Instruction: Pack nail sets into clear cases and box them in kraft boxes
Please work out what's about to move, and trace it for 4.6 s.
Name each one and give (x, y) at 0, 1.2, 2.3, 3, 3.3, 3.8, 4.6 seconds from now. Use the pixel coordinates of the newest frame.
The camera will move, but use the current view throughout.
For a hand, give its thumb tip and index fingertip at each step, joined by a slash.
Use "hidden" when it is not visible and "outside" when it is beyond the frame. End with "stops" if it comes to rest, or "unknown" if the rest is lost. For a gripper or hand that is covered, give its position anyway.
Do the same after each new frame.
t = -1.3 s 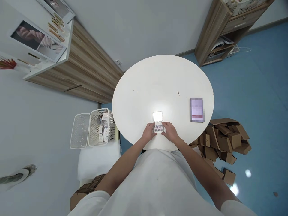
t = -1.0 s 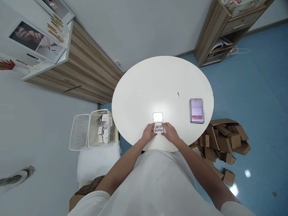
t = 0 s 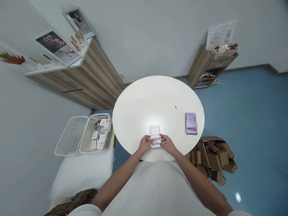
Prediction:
card of press-on nails: (156, 142) (164, 147) (162, 142) (160, 142) (158, 140) (131, 136) (118, 127)
clear plastic hinged case: (155, 139) (164, 144) (163, 142) (160, 142) (158, 140) (131, 136) (118, 126)
left hand: (153, 139)/(151, 138) (157, 145)/(158, 141) (155, 143)/(157, 139) (158, 148)/(158, 147) (152, 148)/(149, 139) (129, 142)/(128, 136) (118, 130)/(116, 126)
right hand: (161, 144)/(159, 135) (172, 140)/(168, 134) (169, 145)/(167, 140) (164, 147)/(164, 141) (161, 144)/(163, 139) (133, 140)/(137, 135) (118, 132)/(123, 125)

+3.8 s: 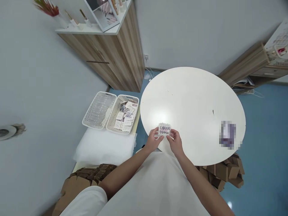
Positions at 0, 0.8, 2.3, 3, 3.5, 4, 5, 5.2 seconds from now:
card of press-on nails: (164, 130) (146, 115) (147, 112) stops
clear plastic hinged case: (164, 130) (146, 114) (147, 112) stops
white foam wrapping sheet: (105, 147) (105, 147) (105, 147) (105, 147) (105, 147) (101, 146) (95, 154) (106, 158)
left hand: (162, 136)/(159, 128) (147, 118)/(143, 113) (153, 167)/(147, 156) (123, 187)/(120, 173) (111, 160)/(110, 155) (113, 145)/(114, 145) (110, 158)/(113, 157) (112, 164)/(109, 159)
right hand: (168, 135)/(171, 130) (147, 120)/(151, 114) (162, 161)/(159, 154) (131, 178)/(130, 170) (119, 157)/(120, 152) (117, 146)/(114, 141) (104, 154)/(104, 148) (113, 155)/(111, 152)

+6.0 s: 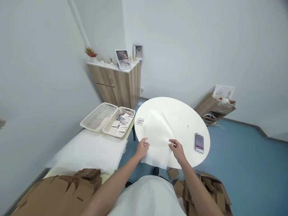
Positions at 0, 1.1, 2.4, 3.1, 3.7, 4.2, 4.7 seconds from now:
card of press-on nails: (140, 121) (140, 121) (140, 121) (141, 123) (164, 137) (168, 145) (168, 150)
clear plastic hinged case: (140, 121) (140, 121) (140, 121) (141, 123) (164, 137) (168, 145) (168, 150)
white foam wrapping sheet: (158, 138) (166, 139) stops
left hand: (149, 144)/(148, 138) (159, 139)/(156, 136) (149, 138)/(147, 130) (138, 128)/(137, 122) (158, 141)/(160, 135) (165, 149)/(166, 144) (166, 153)/(167, 147)
right hand: (169, 144)/(169, 141) (172, 151)/(171, 143) (159, 147)/(163, 140) (140, 126)/(144, 123) (163, 143)/(168, 138) (174, 154)/(174, 147) (176, 159)/(173, 150)

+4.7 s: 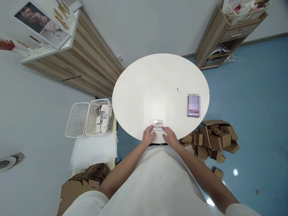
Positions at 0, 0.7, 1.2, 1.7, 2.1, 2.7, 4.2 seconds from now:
left hand: (153, 133)/(154, 126) (150, 137)/(151, 126) (149, 138)/(152, 129) (152, 141)/(153, 129) (149, 137)/(155, 134) (152, 135)/(156, 133) (149, 123)/(152, 120)
right hand: (165, 135)/(161, 127) (162, 134)/(167, 127) (158, 132)/(165, 127) (159, 132)/(164, 128) (163, 134)/(168, 129) (162, 135)/(157, 130) (160, 124)/(158, 122)

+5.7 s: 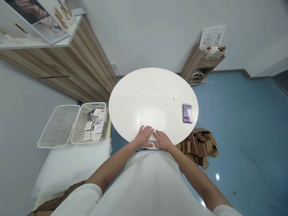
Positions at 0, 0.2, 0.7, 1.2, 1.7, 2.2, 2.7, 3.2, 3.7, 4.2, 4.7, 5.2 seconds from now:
clear plastic hinged case: hidden hidden (154, 127) (153, 126) (158, 127) (157, 135) hidden hidden hidden hidden hidden hidden
white foam wrapping sheet: (153, 125) (152, 124) (152, 120) (151, 119) (154, 121) (152, 130) (151, 128) (147, 131) (148, 131) (151, 129) (151, 129) (151, 136)
left hand: (153, 143)/(154, 132) (151, 137)/(153, 133) (149, 126)/(149, 126) (143, 125)/(141, 128) (153, 132)/(156, 126) (153, 142)/(156, 134) (153, 139)/(157, 131) (145, 139)/(139, 135) (144, 135)/(142, 137) (150, 140)/(150, 139) (149, 142)/(150, 132) (150, 147)/(150, 134)
right hand: (155, 142)/(153, 133) (156, 137)/(154, 132) (160, 127)/(159, 126) (160, 125)/(159, 125) (167, 130)/(166, 129) (162, 136)/(163, 134) (159, 134)/(158, 131) (155, 135)/(153, 132) (152, 137)/(150, 133) (153, 135)/(149, 134) (153, 138)/(149, 132) (153, 145)/(150, 137)

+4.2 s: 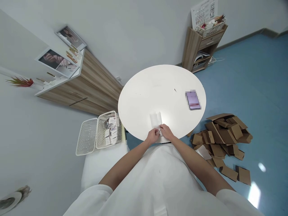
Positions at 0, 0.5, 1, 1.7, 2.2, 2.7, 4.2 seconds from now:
white foam wrapping sheet: (156, 123) (157, 123) (159, 129) (157, 124) (159, 124) (143, 123) (127, 116)
left hand: (160, 134)/(159, 134) (160, 136)/(159, 127) (161, 141)/(158, 128) (156, 129)/(152, 125) (156, 129)/(151, 126) (142, 127)/(139, 125) (139, 142)/(137, 138)
right hand: (161, 129)/(158, 129) (162, 132)/(157, 127) (163, 139)/(159, 131) (159, 121)/(161, 118) (165, 128)/(166, 122) (146, 128)/(147, 122) (138, 130)/(139, 129)

